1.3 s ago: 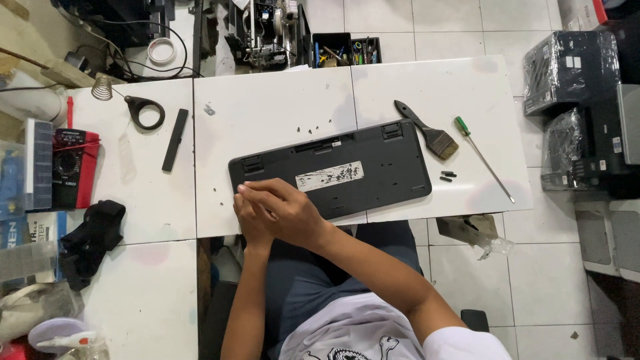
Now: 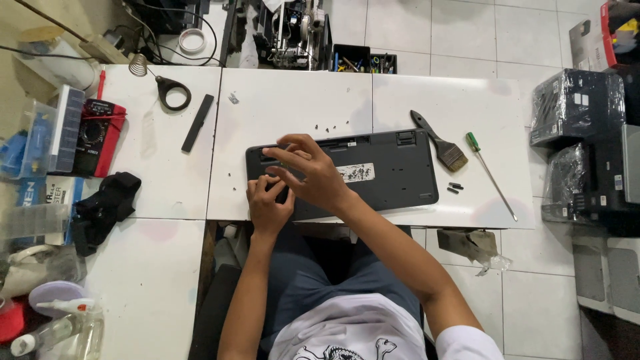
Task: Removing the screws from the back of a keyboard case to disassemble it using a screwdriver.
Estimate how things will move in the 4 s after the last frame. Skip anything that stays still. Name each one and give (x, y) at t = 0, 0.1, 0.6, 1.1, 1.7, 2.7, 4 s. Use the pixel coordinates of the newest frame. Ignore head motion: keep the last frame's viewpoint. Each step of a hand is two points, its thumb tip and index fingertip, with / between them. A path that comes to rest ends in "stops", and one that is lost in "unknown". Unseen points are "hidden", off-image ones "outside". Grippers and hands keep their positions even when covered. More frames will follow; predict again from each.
short screwdriver with bright green handle: hidden (281, 176) (297, 177) (375, 187) (452, 185) (463, 145) (465, 155)
left hand: (290, 189)/(288, 182) (291, 188)/(289, 182) (292, 183)/(290, 181) (291, 183)/(289, 182) (279, 175)/(273, 175) (240, 176)/(240, 174) (247, 150)/(255, 161)
right hand: (276, 166)/(266, 147) (279, 163)/(270, 148) (291, 156)/(282, 137) (381, 150)/(387, 136) (443, 151)/(462, 141) (442, 125)/(444, 114) (410, 136)/(426, 129)

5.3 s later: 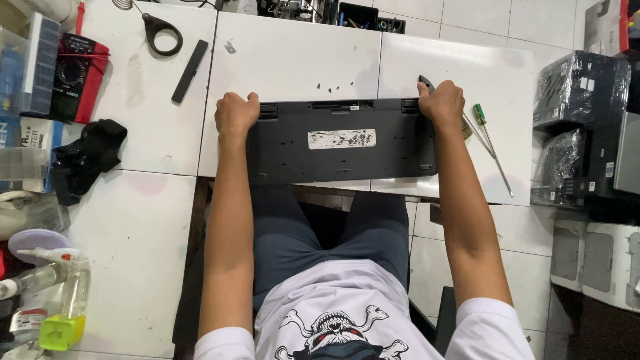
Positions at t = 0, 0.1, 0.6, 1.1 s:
long screwdriver with dark green handle: (493, 150) (493, 150) (493, 150) (515, 127)
left hand: (252, 100)/(245, 111) (255, 99)/(242, 107) (314, 164)/(293, 120) (341, 180)/(341, 143)
right hand: (421, 84)/(437, 98) (422, 85)/(439, 96) (478, 122)/(487, 114) (527, 106)/(539, 86)

